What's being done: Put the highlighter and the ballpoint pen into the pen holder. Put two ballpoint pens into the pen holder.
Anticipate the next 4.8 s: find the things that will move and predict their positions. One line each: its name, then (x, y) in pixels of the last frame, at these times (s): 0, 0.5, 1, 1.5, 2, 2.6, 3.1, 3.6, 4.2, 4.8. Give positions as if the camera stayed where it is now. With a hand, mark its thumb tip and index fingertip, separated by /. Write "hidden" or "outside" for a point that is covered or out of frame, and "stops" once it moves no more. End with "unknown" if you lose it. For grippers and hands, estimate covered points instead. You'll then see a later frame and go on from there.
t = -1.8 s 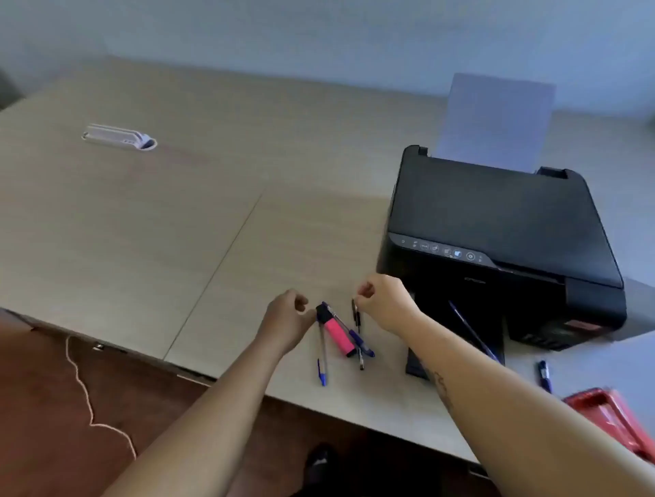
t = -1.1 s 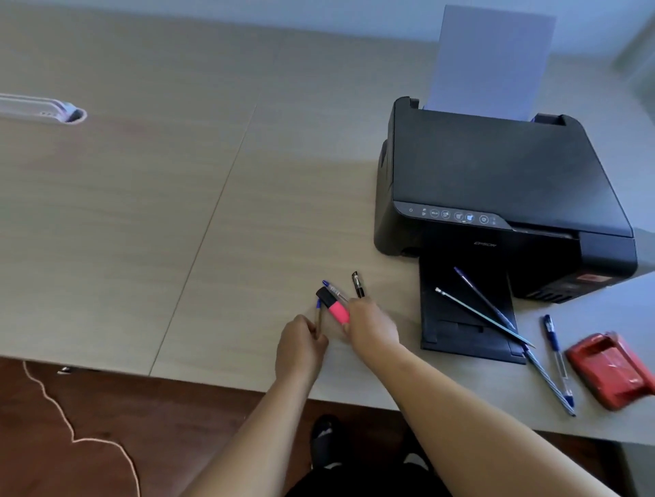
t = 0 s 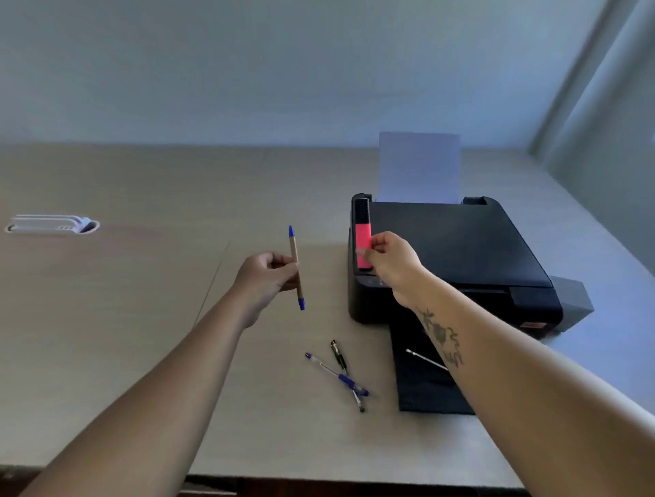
pink highlighter with black cap: (363, 235) (577, 213) outside (597, 285) (584, 302) stops
tan ballpoint pen with blue ends: (296, 267) (469, 223) (581, 247) (566, 277) (562, 288) (555, 281) (549, 276) stops
clear pen with blue cap and grip: (338, 374) (338, 374) (338, 374) (338, 374) (338, 374) (338, 374) (338, 374) (338, 374) (326, 377) (267, 306)
clear pen with black cap: (347, 375) (347, 375) (347, 375) (347, 375) (347, 375) (347, 375) (347, 375) (347, 375) (349, 376) (323, 293)
left hand: (296, 267)/(296, 268) (470, 226)/(470, 225) (592, 247)/(588, 239) (582, 271)/(574, 271) (573, 262)/(570, 267) (485, 213)/(481, 219) (340, 259)/(333, 266) (317, 366)/(320, 346) (301, 370)/(305, 373) (247, 321)/(248, 323)
right hand: (359, 248)/(363, 245) (556, 227)/(568, 227) (647, 265)/(649, 250) (593, 282)/(592, 277) (612, 274)/(607, 272) (535, 227)/(533, 234) (390, 247)/(386, 249) (356, 341)/(353, 342) (345, 367)/(347, 365) (321, 288)/(324, 289)

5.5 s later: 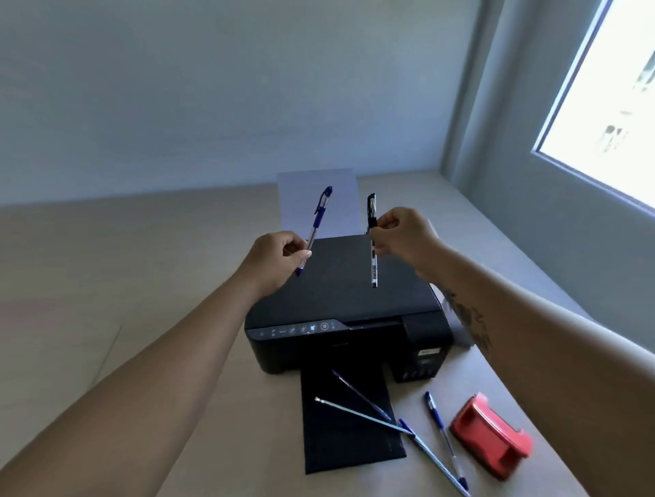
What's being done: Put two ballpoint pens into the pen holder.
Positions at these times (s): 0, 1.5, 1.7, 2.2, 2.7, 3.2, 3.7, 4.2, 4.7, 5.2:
clear pen with blue cap and grip: (314, 231) (469, 301) stops
clear pen with black cap: (372, 240) (478, 299) stops
teal striped pencil: (364, 416) (364, 416) (364, 416) (364, 416) (364, 416) (373, 417) (369, 419) (389, 373) (453, 292) (473, 255)
slim blue ballpoint pen: (361, 396) (361, 396) (361, 396) (361, 396) (361, 396) (359, 389) (368, 385) (431, 343) (522, 288) (500, 298)
left hand: (308, 251)/(306, 254) (463, 305)/(461, 303) (468, 286)/(468, 288) (426, 276)/(423, 281) (363, 356)/(359, 357) (349, 408)/(348, 405) (336, 412)/(336, 409) (356, 376)/(355, 376) (424, 311)/(427, 304) (486, 280)/(479, 280)
right hand: (373, 235)/(374, 233) (495, 287)/(497, 288) (503, 272)/(501, 274) (448, 277)/(450, 281) (380, 344)/(380, 348) (372, 400)/(375, 396) (382, 400)/(383, 400) (447, 365)/(446, 368) (541, 310)/(537, 311) (528, 304)/(525, 307)

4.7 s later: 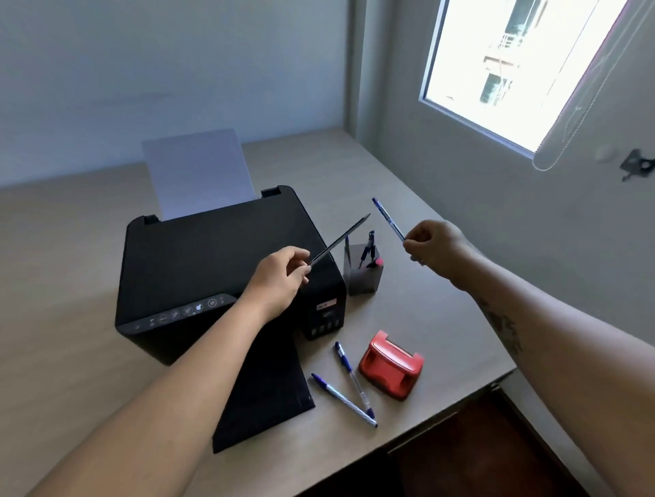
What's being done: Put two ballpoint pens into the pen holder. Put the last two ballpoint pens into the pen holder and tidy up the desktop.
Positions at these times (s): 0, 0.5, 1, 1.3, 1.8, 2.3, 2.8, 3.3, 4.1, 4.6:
teal striped pencil: (336, 243) (357, 205) (354, 231) (349, 236) stops
slim blue ballpoint pen: (395, 227) (388, 241) (376, 247) (373, 259) stops
blue-and-white striped pen: (344, 400) (344, 400) (344, 400) (344, 400) (344, 400) (344, 400) (351, 403) (347, 408) (374, 282) (361, 225)
clear pen with blue cap and grip: (354, 379) (354, 379) (354, 379) (354, 379) (354, 379) (354, 379) (354, 379) (353, 373) (405, 259) (392, 233)
left hand: (306, 266)/(310, 258) (368, 226)/(363, 227) (366, 249)/(362, 245) (365, 252)/(364, 248) (378, 257)/(378, 259) (358, 330)/(359, 334) (340, 391)/(340, 380) (321, 389)/(326, 388) (360, 299)/(356, 295) (364, 235)/(359, 234)
right hand: (409, 244)/(407, 246) (408, 242)/(406, 245) (383, 234)/(384, 235) (381, 231)/(382, 231) (398, 238)/(395, 241) (393, 308)/(389, 311) (369, 381)/(367, 382) (367, 399)/(367, 397) (424, 281)/(425, 279) (403, 224)/(403, 227)

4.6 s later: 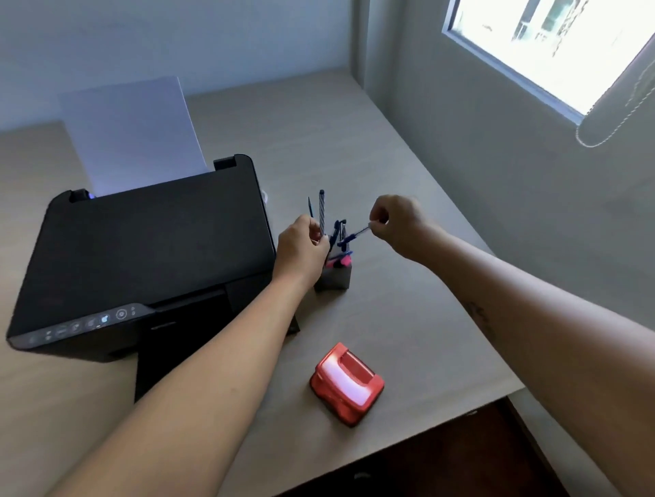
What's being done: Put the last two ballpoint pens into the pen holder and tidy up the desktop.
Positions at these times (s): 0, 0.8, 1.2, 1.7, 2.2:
blue-and-white striped pen: (321, 218) (332, 238) stops
clear pen with blue cap and grip: (360, 232) (349, 248) stops
red hole punch: (347, 383) (347, 383) (347, 383) (344, 379) (383, 330)
left hand: (323, 232)/(319, 230) (332, 248)/(329, 248) (350, 271)/(338, 244) (352, 282)/(342, 252) (342, 269)/(329, 271)
right hand: (374, 222)/(374, 226) (351, 218)/(353, 218) (366, 273)/(370, 272) (313, 370)/(333, 384) (359, 323)/(372, 308)

